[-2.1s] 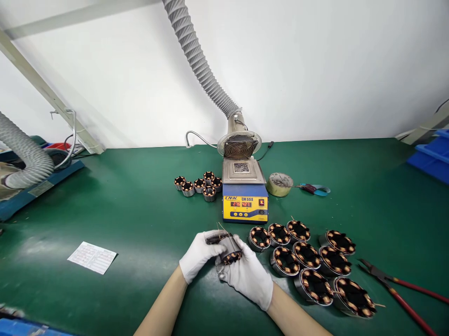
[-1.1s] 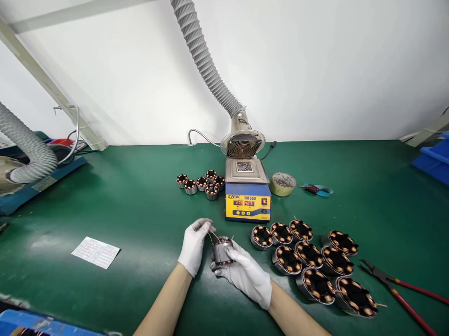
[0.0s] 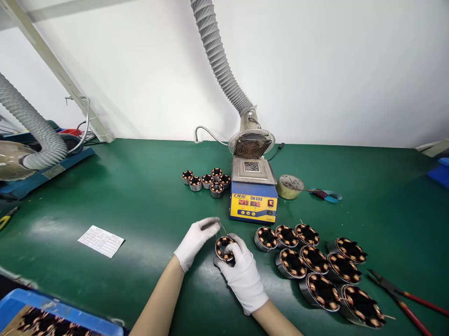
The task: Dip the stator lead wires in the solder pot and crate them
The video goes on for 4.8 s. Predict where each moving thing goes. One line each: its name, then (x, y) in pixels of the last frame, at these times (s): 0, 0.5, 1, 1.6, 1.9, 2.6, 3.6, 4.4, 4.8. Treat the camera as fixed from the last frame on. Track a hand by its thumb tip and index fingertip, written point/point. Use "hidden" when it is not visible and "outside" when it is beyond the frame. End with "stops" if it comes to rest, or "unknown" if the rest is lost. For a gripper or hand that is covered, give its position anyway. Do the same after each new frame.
copper-wound stator: (225, 249) (225, 249) (224, 249) (224, 249) (224, 250) (223, 248) hidden (260, 157) (260, 156)
left hand: (220, 225)/(220, 222) (221, 225)/(218, 227) (224, 231)/(221, 229) (228, 230)/(225, 225) (219, 222)/(215, 222) (209, 218)/(208, 218) (228, 243)/(234, 237) (228, 248)/(235, 237) (229, 249)/(236, 238)

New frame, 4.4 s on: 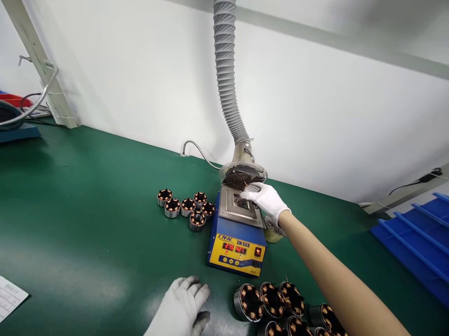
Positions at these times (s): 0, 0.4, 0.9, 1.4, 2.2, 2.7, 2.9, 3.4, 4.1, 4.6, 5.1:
copper-wound stator: (253, 193) (253, 193) (261, 188) (268, 186) (280, 192) (261, 192) (257, 192) (255, 192) (256, 192) (257, 192) (266, 190)
right hand: (241, 194)/(244, 185) (240, 192)/(243, 185) (248, 186)/(252, 182) (265, 174)/(264, 176) (264, 193)/(270, 183) (257, 197)/(247, 192) (256, 198)/(244, 193) (257, 201)/(242, 193) (257, 200)/(243, 194) (256, 198)/(243, 193) (264, 195)/(252, 188)

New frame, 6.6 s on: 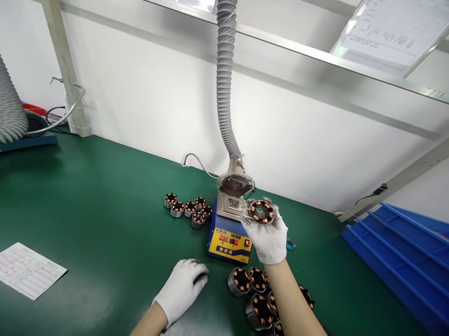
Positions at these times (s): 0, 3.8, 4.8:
left hand: (204, 275)/(208, 277) outside outside
right hand: (273, 205)/(268, 202) outside outside

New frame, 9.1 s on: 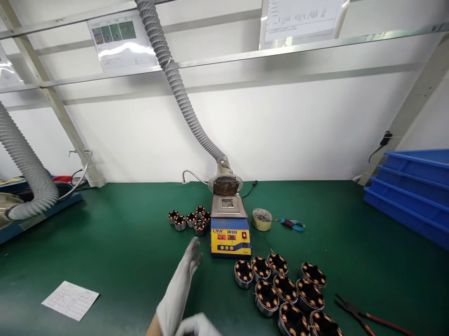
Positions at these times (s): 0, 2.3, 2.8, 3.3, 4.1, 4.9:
copper-wound stator: (201, 212) (202, 211) (202, 278) (203, 285) stops
copper-wound stator: (207, 218) (206, 220) (203, 250) (197, 315) stops
copper-wound stator: (180, 223) (180, 223) (180, 223) (246, 335) outside outside
left hand: (197, 254)/(203, 246) (202, 225)/(204, 218) (204, 289)/(198, 292) outside outside outside

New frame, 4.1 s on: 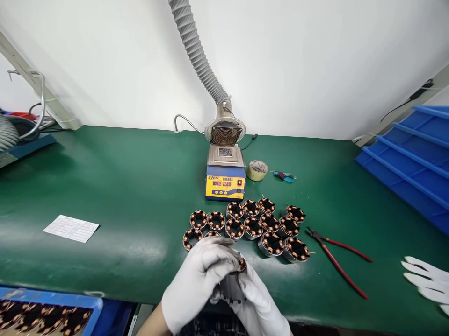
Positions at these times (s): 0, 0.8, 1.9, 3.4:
copper-wound stator: (233, 276) (236, 295) (231, 287) (243, 286)
left hand: (232, 259)/(239, 265) outside/(245, 269) (231, 265)/(226, 254) (236, 250)/(235, 247)
right hand: (239, 273)/(228, 257) (244, 263)/(225, 268) (237, 264)/(210, 266) (223, 282)/(245, 264)

